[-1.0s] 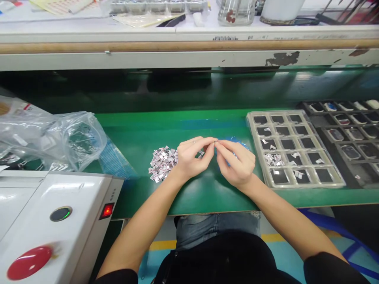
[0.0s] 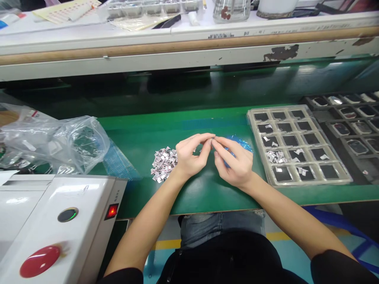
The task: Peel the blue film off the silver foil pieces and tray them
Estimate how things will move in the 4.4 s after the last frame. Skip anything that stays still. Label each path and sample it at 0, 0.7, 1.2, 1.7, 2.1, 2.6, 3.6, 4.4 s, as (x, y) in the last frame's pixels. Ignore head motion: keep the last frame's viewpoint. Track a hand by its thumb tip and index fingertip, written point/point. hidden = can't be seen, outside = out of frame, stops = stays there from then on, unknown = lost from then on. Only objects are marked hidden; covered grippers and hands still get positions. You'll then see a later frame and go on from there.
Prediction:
right hand: (219, 153)/(210, 142) (218, 153)/(210, 141) (218, 153)/(211, 141) (218, 153)/(210, 140) (217, 153)/(211, 140) (218, 153)/(211, 140) (216, 156)/(210, 139) (221, 147)/(220, 142)

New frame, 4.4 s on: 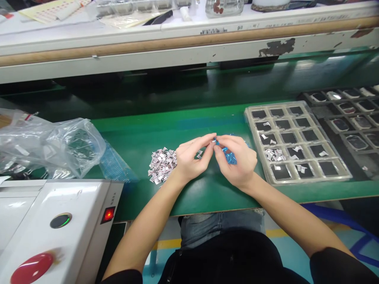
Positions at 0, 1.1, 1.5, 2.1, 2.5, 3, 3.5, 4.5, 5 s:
small silver foil piece: (214, 141) (214, 141) (208, 137) (202, 133) (203, 134) (294, 143) hidden hidden hidden
left hand: (213, 144)/(218, 136) (212, 144)/(217, 136) (209, 140)/(209, 129) (203, 135)/(201, 127) (203, 137)/(204, 129) (278, 151)/(296, 148) (283, 136)/(301, 129) (221, 139)/(217, 136) (216, 139)/(216, 137)
right hand: (217, 147)/(216, 142) (218, 146)/(215, 147) (226, 136)/(224, 137) (231, 130)/(225, 131) (203, 157)/(199, 155) unknown

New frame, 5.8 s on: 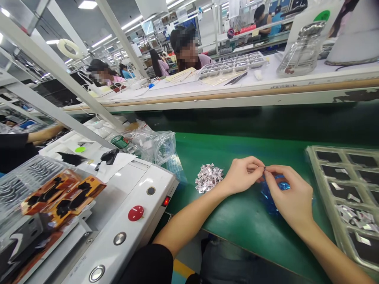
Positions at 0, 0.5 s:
left hand: (266, 170)/(264, 170) (269, 172)/(269, 164)

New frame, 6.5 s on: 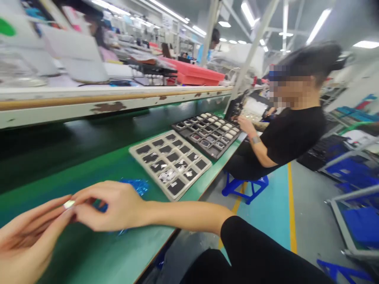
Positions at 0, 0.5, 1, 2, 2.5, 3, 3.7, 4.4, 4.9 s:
small silver foil piece: (69, 204) (63, 202) (36, 204) outside (79, 202) hidden hidden hidden hidden
small silver foil piece: hidden hidden hidden hidden hidden hidden hidden (75, 202) (91, 196)
right hand: (73, 209)/(73, 205) (72, 201)/(70, 203) (88, 187)/(87, 197) (66, 233)/(56, 233) (57, 247)/(51, 248) (80, 228)/(71, 224) (80, 203)/(75, 204) (69, 206)/(76, 200) unknown

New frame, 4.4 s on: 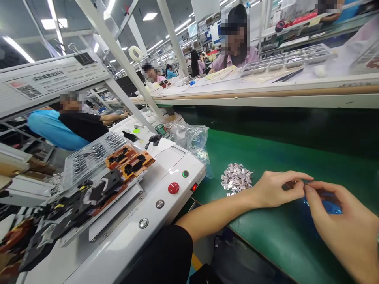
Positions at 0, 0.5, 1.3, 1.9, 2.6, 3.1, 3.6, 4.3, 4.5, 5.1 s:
small silver foil piece: (304, 184) (308, 187) (305, 183) (276, 160) (283, 166) outside hidden hidden hidden hidden
left hand: (307, 188)/(312, 179) (306, 194)/(319, 204) (303, 186)/(308, 178) (280, 163)/(280, 155) (285, 169)/(287, 160) outside outside (297, 189)/(302, 184) (300, 188)/(302, 185) (302, 186)/(305, 184)

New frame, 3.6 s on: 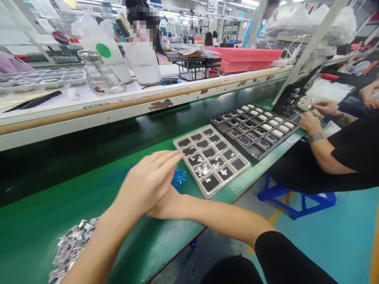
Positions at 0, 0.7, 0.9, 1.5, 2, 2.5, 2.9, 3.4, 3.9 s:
small silver foil piece: hidden (140, 182) (138, 183) (136, 180) (130, 179) (121, 177) (122, 176) (192, 150) hidden
left hand: (172, 168)/(185, 157) (137, 188)/(138, 182) (137, 187)/(139, 182) (136, 185)/(137, 182) (131, 185)/(131, 182) (119, 184)/(119, 180) (123, 181)/(121, 175) (187, 153)/(195, 148) (146, 173)/(149, 166)
right hand: (138, 198)/(139, 196) (140, 178)/(140, 178) (140, 178)/(141, 178) (137, 178)/(142, 179) (149, 169)/(148, 177) (147, 180)/(139, 179) (140, 207)/(137, 209) (141, 199)/(133, 201) (139, 197)/(136, 195)

